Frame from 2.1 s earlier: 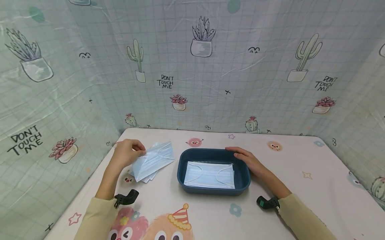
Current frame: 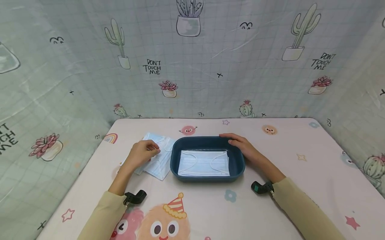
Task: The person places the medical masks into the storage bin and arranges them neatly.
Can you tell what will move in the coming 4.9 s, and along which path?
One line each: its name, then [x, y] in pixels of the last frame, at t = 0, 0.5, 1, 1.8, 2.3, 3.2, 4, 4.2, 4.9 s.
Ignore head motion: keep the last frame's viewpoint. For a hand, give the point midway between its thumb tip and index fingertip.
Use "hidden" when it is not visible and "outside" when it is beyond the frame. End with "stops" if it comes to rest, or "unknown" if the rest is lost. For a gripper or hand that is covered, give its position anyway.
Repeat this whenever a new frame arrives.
light blue medical mask: [148, 139] [144, 148] [141, 151] [138, 153] [139, 152] [149, 134] [194, 142] [205, 151] [203, 164]
left hand: [156, 151] [144, 148] [135, 151] [127, 152] [130, 149] [138, 134] [181, 137] [192, 143] [195, 153]

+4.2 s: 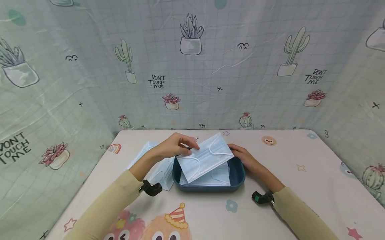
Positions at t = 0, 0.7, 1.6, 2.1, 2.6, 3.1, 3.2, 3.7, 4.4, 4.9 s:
light blue medical mask: [205, 157] [204, 172] stops
left hand: [193, 151] [196, 161] [199, 153] [183, 143] [147, 148] [135, 156] [135, 158] [134, 160] [137, 157] [160, 168]

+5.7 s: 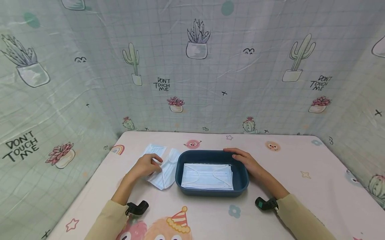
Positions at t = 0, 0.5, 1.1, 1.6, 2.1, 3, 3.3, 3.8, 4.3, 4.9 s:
light blue medical mask: [165, 169] [165, 171] [166, 170] [167, 168] [167, 170] [167, 170] [167, 168] [163, 159] [161, 146] [165, 145]
left hand: [160, 168] [161, 166] [162, 164] [161, 162] [164, 165] [165, 164] [164, 162] [158, 154] [154, 144] [157, 141]

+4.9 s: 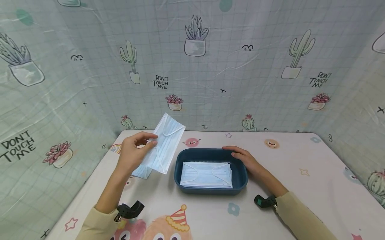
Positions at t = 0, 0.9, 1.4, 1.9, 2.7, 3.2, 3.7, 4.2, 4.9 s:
light blue medical mask: [164, 143] [170, 148] [172, 151] [178, 157] [186, 166] [184, 164] [188, 163] [195, 153] [208, 133]
left hand: [155, 139] [162, 143] [165, 146] [171, 150] [180, 157] [178, 156] [181, 154] [189, 148] [202, 129]

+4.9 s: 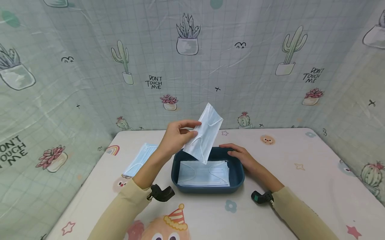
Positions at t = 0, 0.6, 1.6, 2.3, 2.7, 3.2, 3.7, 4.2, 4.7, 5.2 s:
light blue medical mask: [203, 133] [209, 142] [206, 161] [206, 166] stops
left hand: [197, 130] [204, 138] [198, 161] [199, 171] [198, 170] [202, 164] [199, 160] [185, 140] [165, 139] [149, 137]

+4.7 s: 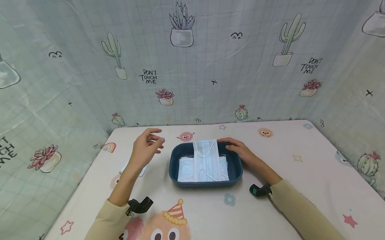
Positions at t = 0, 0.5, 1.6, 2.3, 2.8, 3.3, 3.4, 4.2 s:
left hand: [161, 136] [145, 135] [141, 142] [146, 146] [148, 146] stops

